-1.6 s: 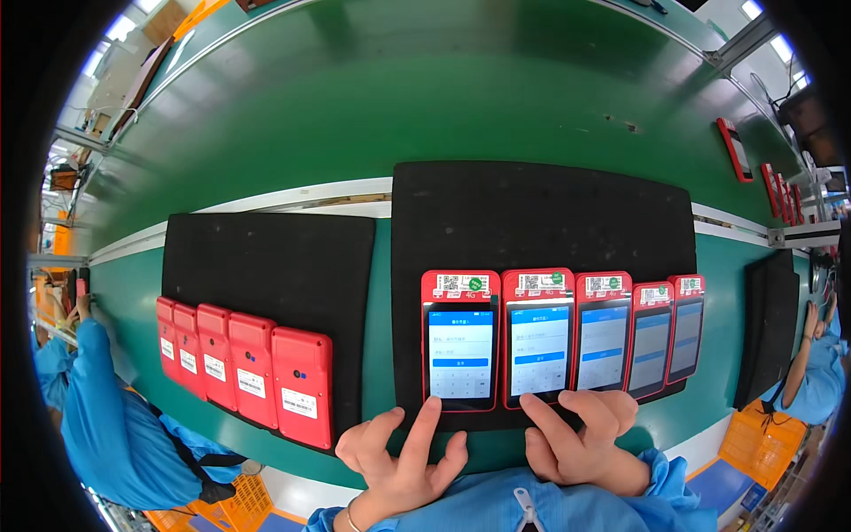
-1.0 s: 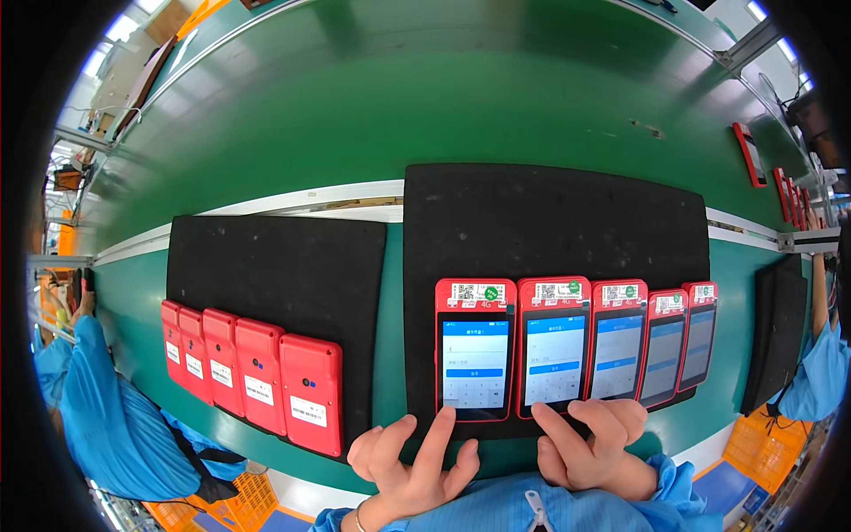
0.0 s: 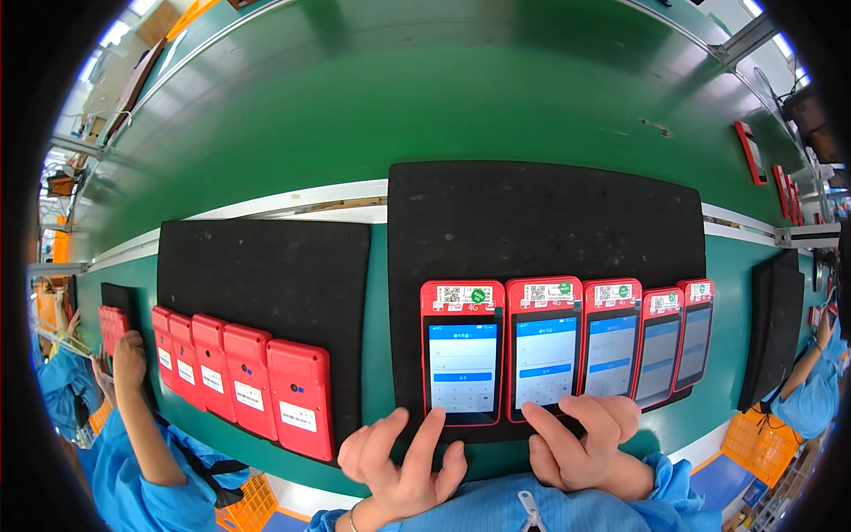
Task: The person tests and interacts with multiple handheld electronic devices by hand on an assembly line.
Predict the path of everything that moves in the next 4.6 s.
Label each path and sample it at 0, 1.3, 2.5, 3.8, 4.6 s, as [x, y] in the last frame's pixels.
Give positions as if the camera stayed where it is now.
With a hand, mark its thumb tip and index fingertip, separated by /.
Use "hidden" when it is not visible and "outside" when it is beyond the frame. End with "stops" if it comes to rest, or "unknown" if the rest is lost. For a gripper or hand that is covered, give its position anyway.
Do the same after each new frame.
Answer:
left hand: [452, 448]/[428, 419] [461, 445]/[421, 410] [476, 416]/[441, 360] [517, 176]/[530, 76] [537, 442]/[540, 412]
right hand: [536, 438]/[530, 409] [556, 425]/[556, 387] [563, 396]/[568, 351] [656, 152]/[661, 96] [640, 420]/[647, 395]

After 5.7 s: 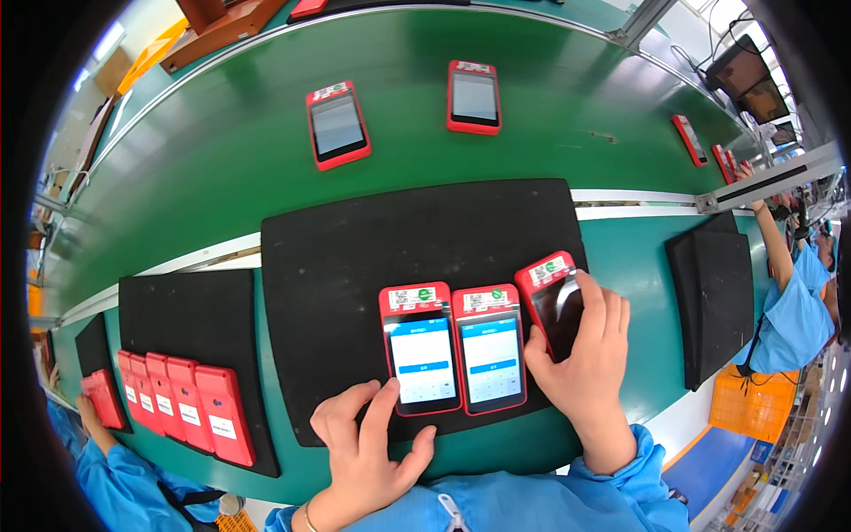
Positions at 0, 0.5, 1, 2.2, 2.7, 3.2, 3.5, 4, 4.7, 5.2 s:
left hand: [420, 432]/[389, 388] [417, 446]/[410, 419] unknown
right hand: [541, 329]/[582, 270] [502, 434]/[486, 411] [499, 431]/[480, 405] [496, 441]/[491, 411] [500, 440]/[492, 411] [510, 403]/[504, 365] [517, 402]/[509, 367] [531, 413]/[520, 393] [522, 429]/[514, 403] [498, 436]/[480, 415]

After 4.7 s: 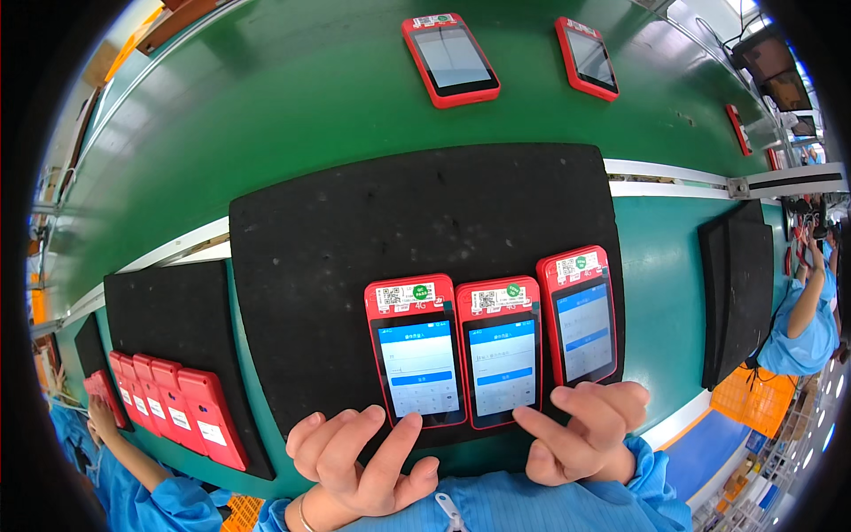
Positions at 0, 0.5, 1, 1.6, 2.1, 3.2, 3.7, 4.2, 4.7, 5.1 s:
left hand: [435, 462]/[401, 425] [436, 461]/[404, 425] [438, 461]/[409, 425] [436, 464]/[406, 428] [439, 457]/[409, 423] [416, 438]/[383, 400] [423, 438]/[396, 402] [432, 452]/[401, 413] stops
right hand: [538, 444]/[530, 412] [510, 449]/[491, 422] [505, 451]/[497, 420] [527, 444]/[512, 412] [538, 426]/[524, 390] [551, 426]/[542, 397] [550, 427]/[541, 398] [549, 426]/[541, 398] [537, 421]/[524, 386] [517, 449]/[507, 418]

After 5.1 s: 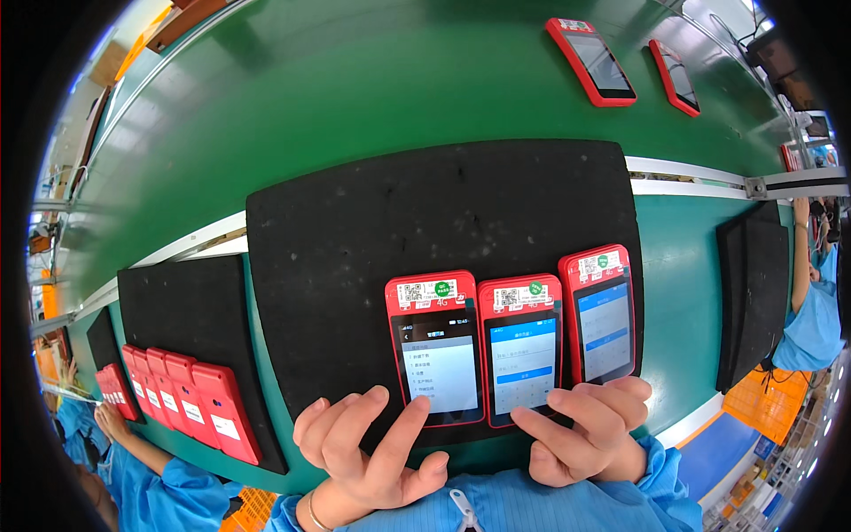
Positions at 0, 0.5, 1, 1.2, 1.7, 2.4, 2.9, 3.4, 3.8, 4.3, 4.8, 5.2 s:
red handheld terminal: [435, 348] [435, 348] [435, 348] [435, 348] [435, 348] [435, 348] [435, 348] [435, 348] [435, 348] [435, 348] [329, 83] [372, 70]
red handheld terminal: [521, 350] [521, 350] [521, 350] [521, 350] [521, 350] [521, 350] [521, 350] [521, 350] [521, 350] [521, 350] [498, 62] [542, 49]
left hand: [448, 451]/[413, 407] [447, 454]/[415, 409] [447, 459]/[413, 412] [450, 459]/[414, 414] [450, 459]/[415, 414] [450, 460]/[415, 416] [448, 459]/[417, 417] [446, 429]/[405, 375] [452, 429]/[406, 367] [419, 443]/[395, 293] [333, 157]/[337, 15] [475, 346]/[498, 239]
right hand: [533, 448]/[524, 416] [528, 447]/[510, 420] [527, 452]/[510, 424] [526, 448]/[509, 420] [528, 449]/[511, 422] [548, 431]/[535, 398] [552, 417]/[541, 379] [539, 402]/[532, 358] [556, 401]/[553, 354] [536, 438]/[513, 307] [525, 115]/outside [642, 261]/[655, 193]

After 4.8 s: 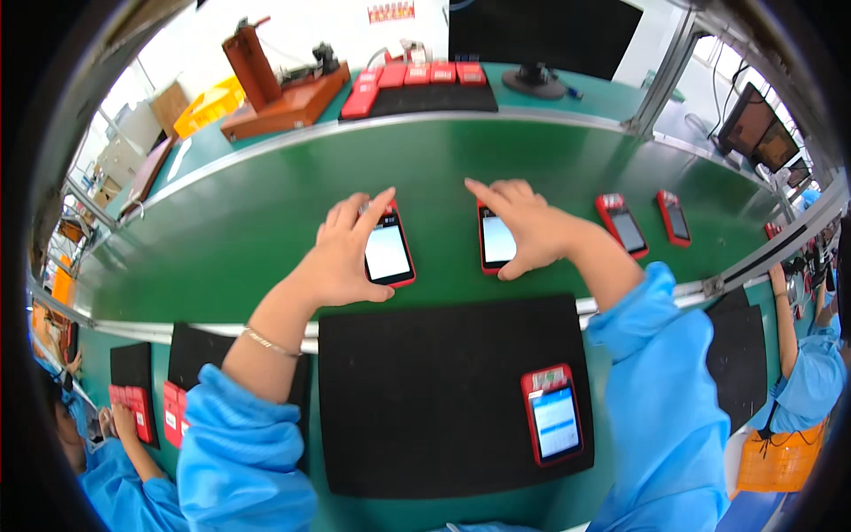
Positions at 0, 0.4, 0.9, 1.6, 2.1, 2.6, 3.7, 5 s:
red handheld terminal: [387, 245] [414, 236] stops
red handheld terminal: [497, 234] [527, 222] stops
left hand: [386, 296]/[396, 198] [467, 419]/[482, 357] [511, 489]/[518, 456] unknown
right hand: [513, 274]/[478, 186] [587, 368]/[593, 322] [567, 471]/[557, 452] [563, 475]/[551, 456] unknown

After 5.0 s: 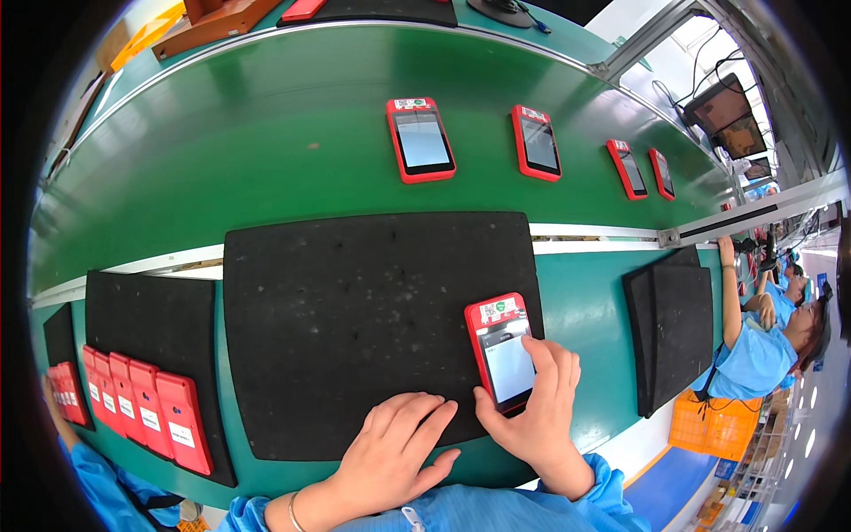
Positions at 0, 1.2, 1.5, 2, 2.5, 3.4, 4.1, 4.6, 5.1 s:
red handheld terminal: [504, 354] [539, 136] stops
black foam mat: [383, 335] [564, 343] [647, 325] [685, 345] stops
black foam mat: [154, 370] [154, 370] [186, 367] [358, 354] stops
red handheld terminal: [93, 383] [93, 383] [93, 383] [93, 383] [254, 410] [236, 356] [235, 352] stops
red handheld terminal: [108, 394] [108, 394] [108, 394] [108, 394] [108, 394] [108, 394] [108, 394] [304, 392] [270, 377]
red handheld terminal: [150, 408] [150, 408] [150, 408] [150, 408] [150, 408] [150, 408] [150, 408] [436, 378] [447, 379]
red handheld terminal: [183, 423] [183, 423] [183, 423] [183, 423] [493, 377] [502, 380] [497, 362] [498, 353] [498, 353]
left hand: [451, 455]/[450, 407] [368, 465]/[360, 429] [363, 475]/[360, 443] [185, 457]/[155, 431] [305, 470]/[272, 409] [285, 394]/[209, 346] [255, 390]/[210, 342] [343, 451]/[280, 400] [275, 432]/[243, 399]
right hand: [483, 392]/[527, 337] [647, 415]/[667, 390] [706, 355]/[717, 369] [603, 363]/[613, 328] [484, 429]/[502, 368] [490, 374]/[525, 321] [482, 365]/[519, 314] [412, 447]/[442, 379] [458, 427]/[469, 372]

